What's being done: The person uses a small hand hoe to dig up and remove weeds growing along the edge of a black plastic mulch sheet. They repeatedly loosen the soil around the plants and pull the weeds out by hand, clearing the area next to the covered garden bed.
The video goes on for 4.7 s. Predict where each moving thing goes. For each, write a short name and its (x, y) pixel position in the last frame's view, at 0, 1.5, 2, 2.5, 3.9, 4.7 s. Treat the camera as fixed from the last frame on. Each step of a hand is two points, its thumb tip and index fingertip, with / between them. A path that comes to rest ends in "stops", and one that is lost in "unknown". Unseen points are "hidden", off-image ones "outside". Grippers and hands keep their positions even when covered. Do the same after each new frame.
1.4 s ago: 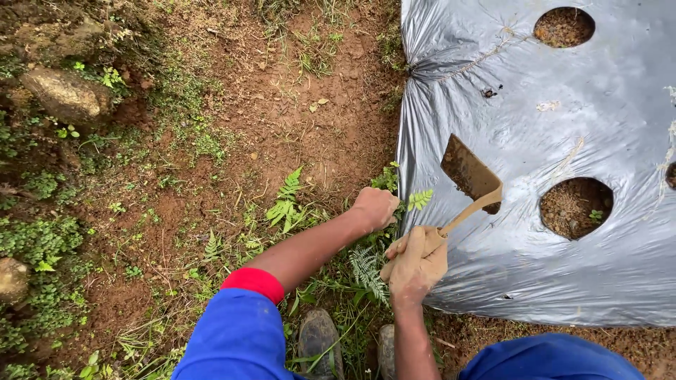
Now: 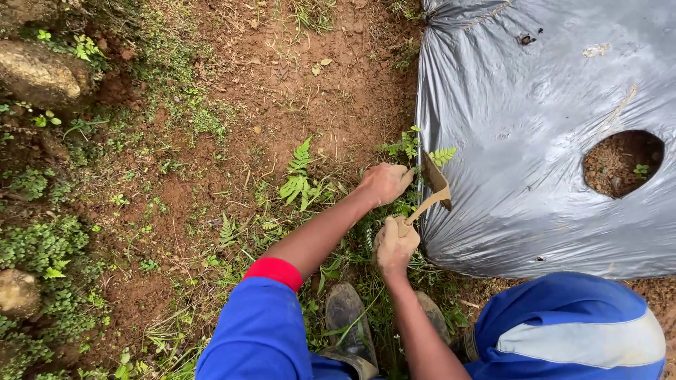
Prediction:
small hand hoe: (435, 194) (494, 236) (443, 177) (419, 158) (400, 175) (496, 184)
left hand: (410, 172)/(403, 183) (434, 200)/(433, 171) (430, 252)/(439, 218) (444, 244)/(451, 211) (438, 258)/(443, 222) (424, 218)/(421, 173)
right hand: (386, 218)/(383, 234) (425, 228)/(414, 240) (400, 214)/(393, 229) (405, 217)/(401, 224) (366, 199)/(358, 214) (405, 200)/(399, 218)

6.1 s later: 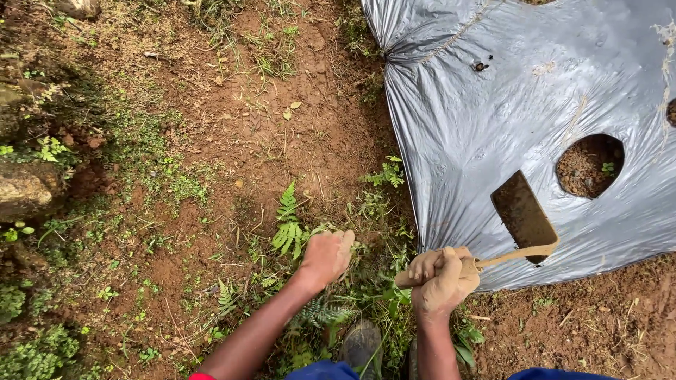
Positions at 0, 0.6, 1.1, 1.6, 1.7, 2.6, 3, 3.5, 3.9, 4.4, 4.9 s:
small hand hoe: (520, 234) (503, 227) (422, 215) (398, 202) (402, 203) (404, 184) (391, 189) (390, 169) (388, 179) (374, 182) (377, 214)
left hand: (353, 243)/(343, 246) (391, 211)/(384, 208) (374, 209)/(368, 201) (369, 208)/(367, 202) (366, 208)/(364, 202) (358, 206)/(361, 200) (361, 206)/(361, 200) (354, 210)/(355, 206) (355, 213)/(354, 213) (353, 211)/(351, 210) (352, 230)/(351, 227)
right hand: (446, 249)/(441, 271) (437, 243)/(434, 261) (383, 248)/(383, 266) (366, 242)/(368, 251) (364, 241)/(366, 255) (372, 223)/(375, 234) (366, 228)/(372, 242) (365, 213)/(369, 227) (370, 210)/(371, 222) (374, 192)/(372, 215) (371, 234)/(364, 255)

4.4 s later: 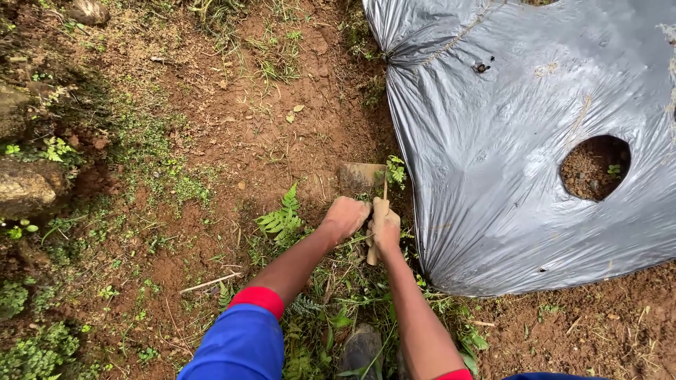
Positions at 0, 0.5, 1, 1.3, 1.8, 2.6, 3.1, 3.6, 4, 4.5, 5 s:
small hand hoe: (375, 186) (378, 218) (401, 217) (383, 238) (385, 240) (385, 238) (392, 217) (412, 206) (412, 207) (408, 177) (383, 168)
small leafy green weed: (395, 171) (395, 171) (395, 171) (395, 171) hidden hidden (381, 157) (372, 168) (368, 171) (371, 179) (376, 181)
left hand: (355, 215)/(353, 214) (354, 234)/(354, 231) (328, 203)/(312, 211) (389, 191)/(368, 159) (411, 180)/(386, 172) (396, 166)/(389, 164) (392, 166)/(395, 158) (390, 168)/(386, 164) (380, 173)/(380, 164) (379, 181)/(379, 181) (382, 183)/(379, 186)
right hand: (375, 195)/(373, 218) (373, 238)/(365, 259) (379, 249)/(367, 270) (361, 268)/(358, 281) (361, 269)/(355, 290) (362, 269)/(358, 281) (375, 240)/(377, 261) (394, 232)/(398, 248) (391, 240)/(389, 255) (389, 211)/(389, 224) (379, 213)/(381, 220)

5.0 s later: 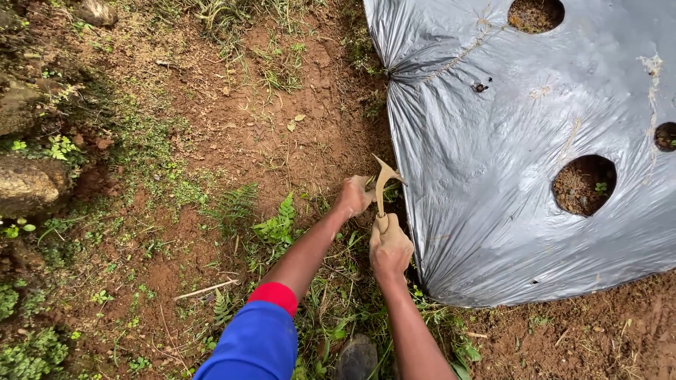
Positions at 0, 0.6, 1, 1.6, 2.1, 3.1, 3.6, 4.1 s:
small hand hoe: (383, 179) (369, 187) (374, 213) (379, 258) stops
small leafy green weed: (384, 190) (359, 197) (338, 194) hidden hidden hidden hidden hidden
left hand: (380, 195)/(377, 198) (356, 203)/(354, 204) (336, 193)/(338, 172) (397, 189)/(388, 194) (373, 201)/(371, 211) (366, 204)/(359, 216) (390, 192)/(386, 178) (348, 199)/(342, 196)
right hand: (379, 223)/(380, 231) (372, 229)/(372, 237) (366, 249)/(363, 260) (350, 283)/(353, 297) stops

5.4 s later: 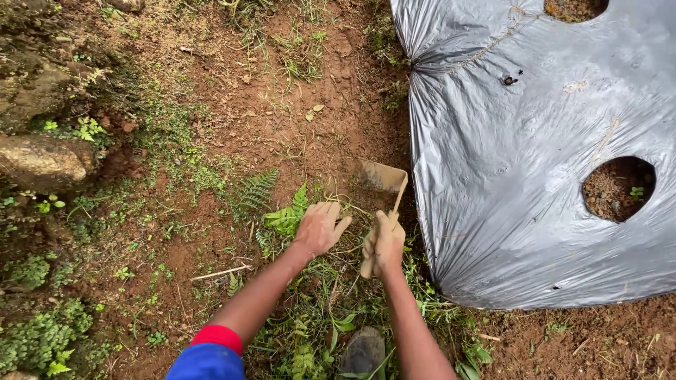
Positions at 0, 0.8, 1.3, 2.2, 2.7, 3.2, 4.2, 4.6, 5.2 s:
small hand hoe: (393, 188) (368, 244) (354, 178) (371, 261) (360, 182) (351, 238) (388, 2) (303, 159) (304, 199)
bunch of green ferns and weeds: (289, 216) (303, 227) (305, 230) (329, 248) (303, 165) (321, 233) outside stops
left hand: (350, 219)/(336, 223) (348, 291)/(356, 237) (352, 287)/(349, 248) (335, 285)/(367, 266) (338, 192)/(348, 183) (332, 250)/(343, 235) (344, 137)/(328, 131) (287, 250)/(277, 248) (312, 303)/(285, 275)
right hand: (377, 212)/(375, 230) (369, 267)/(359, 283) (366, 194)/(362, 215) (373, 285)/(368, 304) (356, 226)/(361, 248) (348, 256)/(355, 274) (386, 37)/(383, 63) (311, 153)/(313, 169) (315, 189)/(328, 206)

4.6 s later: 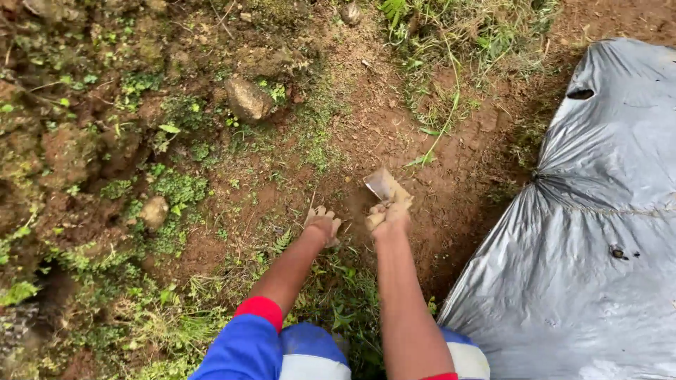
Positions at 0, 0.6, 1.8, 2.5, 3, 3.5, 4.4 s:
small hand hoe: (389, 190) (369, 218) (337, 245) (335, 261) (340, 207) (323, 243) (330, 219)
left hand: (332, 244)/(327, 237) (321, 295)/(318, 260) (347, 328)/(340, 307) (350, 311)/(333, 278) (351, 305)/(342, 283) (350, 310)/(343, 285) (351, 311)/(342, 288)
right hand: (397, 190)/(390, 202) (381, 217)/(381, 236) (355, 260)/(359, 268) (356, 294)/(360, 303) (355, 238)/(358, 242) (348, 261)/(351, 266) (352, 242)/(360, 247)

